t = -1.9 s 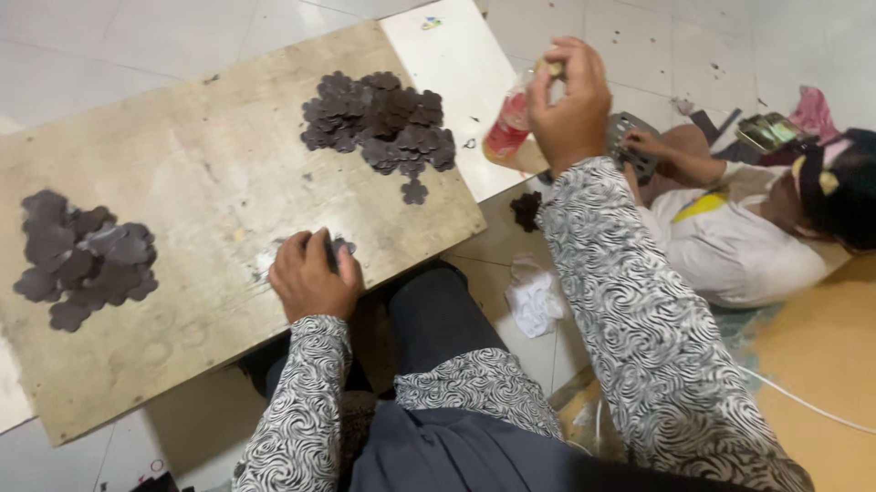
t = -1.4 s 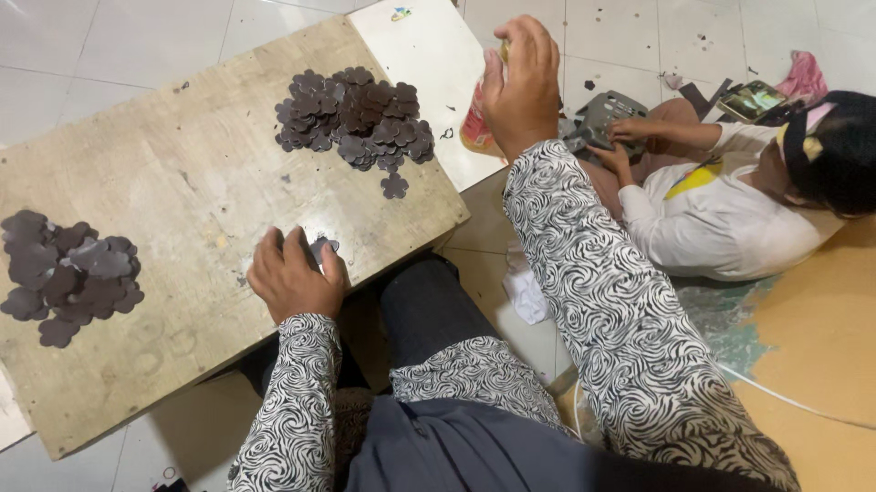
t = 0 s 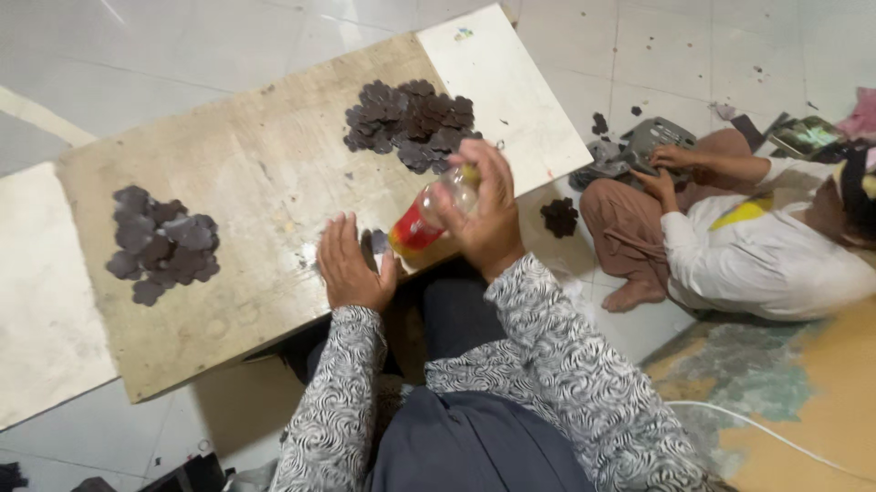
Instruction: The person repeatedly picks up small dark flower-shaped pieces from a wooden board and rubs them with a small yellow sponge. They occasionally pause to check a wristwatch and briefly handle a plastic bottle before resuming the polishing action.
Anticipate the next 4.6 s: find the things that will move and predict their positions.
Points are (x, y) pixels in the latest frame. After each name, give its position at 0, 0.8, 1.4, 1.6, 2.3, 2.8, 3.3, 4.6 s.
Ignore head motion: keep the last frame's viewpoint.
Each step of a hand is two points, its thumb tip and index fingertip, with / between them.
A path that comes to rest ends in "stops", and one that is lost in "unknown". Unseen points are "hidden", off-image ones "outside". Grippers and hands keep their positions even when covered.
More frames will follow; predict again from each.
plastic bottle with red label and yellow cap: (431, 212) (352, 246) (343, 254) (344, 253) (380, 251) (378, 254) (385, 252) (475, 204)
left hand: (385, 243)/(344, 207) (291, 268)/(287, 248) (350, 257)/(286, 241) (360, 263)/(293, 245) (405, 271)/(337, 241) (398, 274)/(331, 243) (400, 272)/(334, 242) (418, 264)/(395, 240)
right hand: (434, 187)/(464, 137) (411, 218)/(435, 170) (403, 229)/(390, 216) (403, 218)/(387, 205) (430, 220)/(409, 206) (434, 222)/(419, 204) (442, 222)/(429, 204) (499, 196)/(526, 151)

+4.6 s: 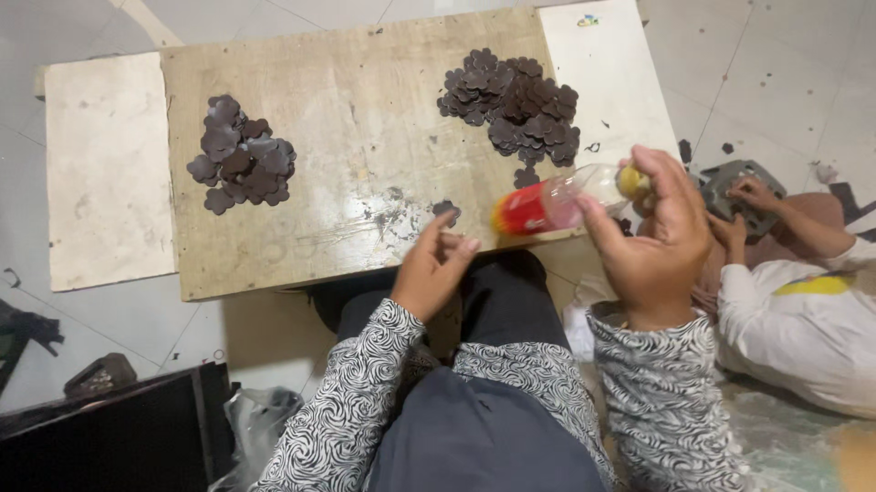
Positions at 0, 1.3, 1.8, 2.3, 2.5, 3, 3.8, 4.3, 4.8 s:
plastic bottle with red label and yellow cap: (561, 201) hidden (640, 117) stops
small yellow sponge: hidden hidden hidden (715, 88) (704, 164) (510, 228) (522, 228) (514, 232) (501, 227)
left hand: (473, 245)/(454, 215) (426, 214)/(414, 191) (424, 215)/(412, 191) (428, 211)/(415, 188) (430, 210)/(417, 187) (432, 210)/(416, 189) (458, 206)/(440, 181) (443, 210)/(431, 185) (422, 213)/(408, 193)

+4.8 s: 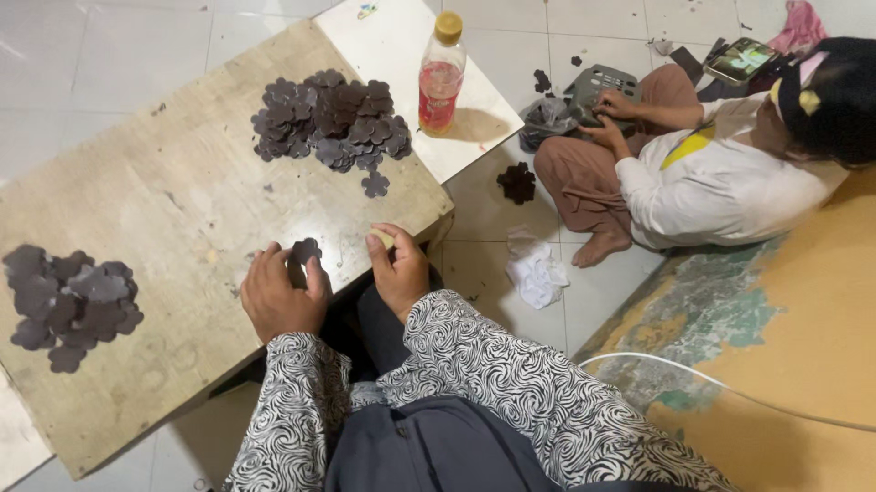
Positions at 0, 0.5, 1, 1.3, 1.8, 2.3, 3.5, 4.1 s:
small yellow sponge: (382, 238) (379, 238) (378, 238) (377, 239) (381, 238) (397, 238) (364, 255) hidden
dark flower-shaped piece: (305, 251) (305, 251) (305, 251) (305, 251) (305, 251) (337, 261) (343, 275) (317, 265)
left hand: (310, 257)/(286, 246) (310, 256)/(286, 245) (312, 253)/(289, 243) (312, 252)/(288, 243) (303, 258)/(295, 256) (353, 260)/(335, 260) (349, 277)/(353, 253) (320, 277)/(329, 247)
right hand: (359, 221)/(367, 208) (358, 226)/(366, 212) (356, 227)/(363, 211) (355, 228)/(363, 210) (360, 224)/(366, 205) (386, 212)/(385, 205) (369, 254)/(353, 244) (351, 275)/(336, 261)

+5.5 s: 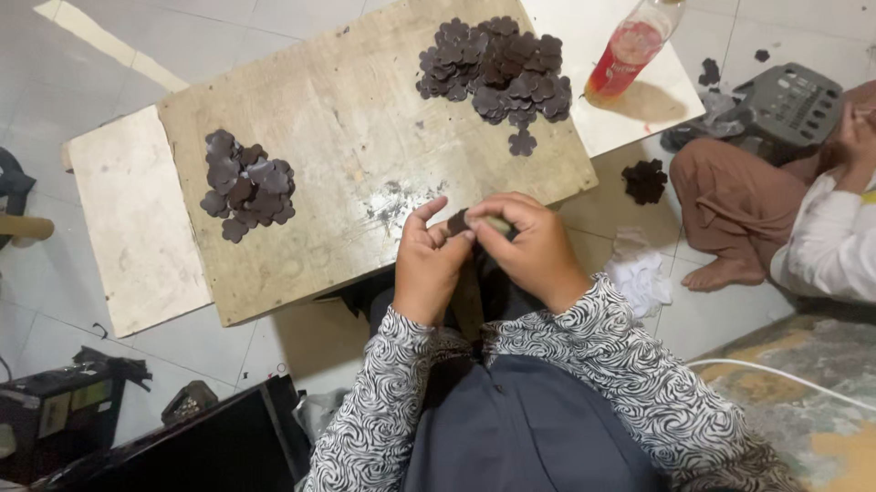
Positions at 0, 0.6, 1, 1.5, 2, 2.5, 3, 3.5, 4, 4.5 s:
small yellow sponge: (495, 224) (481, 209) (485, 210) (489, 211) (484, 223) (480, 234) (476, 242) (470, 245) (517, 224) (510, 213)
dark flower-shaped piece: (460, 223) (469, 227) (460, 213) (443, 230) (457, 231) (444, 217) hidden hidden hidden hidden
left hand: (466, 234)/(450, 205) (466, 239)/(472, 219) (461, 235)/(465, 212) (431, 227)/(444, 220) (444, 234)/(462, 199) (437, 227)/(443, 202) (303, 194)/(231, 186) (401, 207)/(357, 182) (484, 108)/(454, 109) (455, 125)/(445, 131)
right hand: (478, 226)/(475, 216) (476, 217)/(468, 203) (477, 224)/(465, 209) (484, 217)/(480, 203) (480, 221)/(474, 208) (469, 242)/(460, 226) (479, 245)/(479, 232) (470, 238)/(467, 231) (526, 195)/(521, 190) (508, 186)/(502, 183)

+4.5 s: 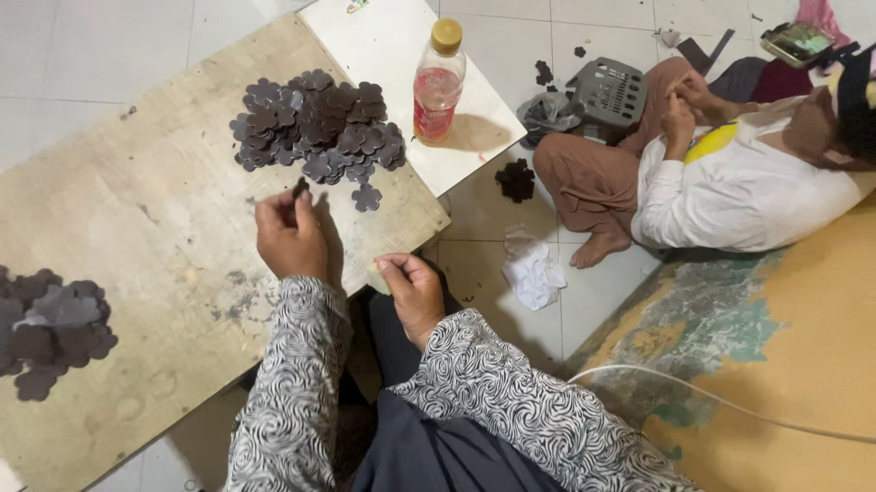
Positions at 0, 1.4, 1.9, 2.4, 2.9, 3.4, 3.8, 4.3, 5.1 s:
small yellow sponge: (379, 268) hidden (314, 310) (295, 342) (331, 325) (325, 322) (320, 319) (292, 346) (302, 330)
dark flower-shaped piece: (300, 189) (326, 334) (296, 327) (299, 317) (303, 334) (320, 335) (317, 333) (296, 323) (296, 333)
left hand: (301, 186)/(292, 194) (319, 345)/(326, 312) (292, 352)/(299, 318) (294, 346)/(304, 315) (316, 350)/(308, 324) (323, 347)/(323, 328) (315, 349)/(324, 327) (294, 346)/(313, 327) (301, 354)/(307, 315)
right hand: (368, 241)/(363, 239) (336, 326)/(303, 319) (328, 324)/(310, 314) (325, 343)/(304, 333) (319, 332)/(319, 311) (317, 334)/(299, 328) (328, 323)/(309, 313) (316, 348)/(298, 335) (317, 353)/(293, 338)

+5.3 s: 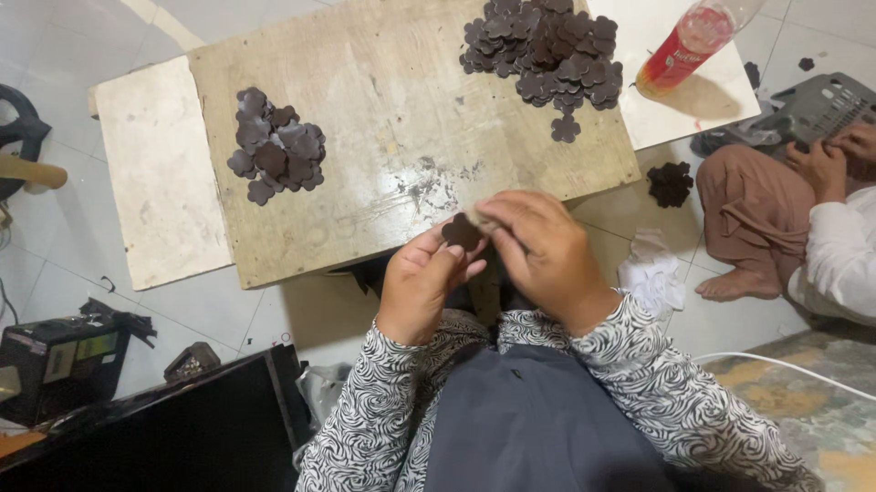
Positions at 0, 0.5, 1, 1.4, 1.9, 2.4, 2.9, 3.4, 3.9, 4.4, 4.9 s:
small yellow sponge: (482, 219) (479, 218) (477, 217) (480, 218) (483, 218) (486, 218) (469, 223) (491, 222) (508, 221) (501, 222) (455, 212)
dark flower-shaped piece: (461, 232) (458, 232) (454, 231) (451, 230) (464, 237) (472, 228) (476, 228) (480, 229) (411, 193) (402, 200) (452, 221)
left hand: (455, 248)/(468, 220) (461, 252)/(477, 228) (441, 248)/(460, 224) (438, 245)/(457, 227) (464, 250)/(467, 235) (463, 235)/(471, 222) (480, 242)/(495, 230) (466, 236)/(483, 217) (400, 215)/(398, 202) (392, 223)/(392, 217) (451, 240)/(434, 223)
right hand: (485, 236)/(474, 217) (482, 253)/(461, 230) (492, 238)/(474, 218) (488, 236)/(476, 219) (489, 255)/(479, 245) (499, 234)/(495, 220) (495, 240)/(480, 224) (498, 228)/(487, 213) (519, 223)/(516, 213) (510, 228)/(504, 213) (472, 220)/(466, 206)

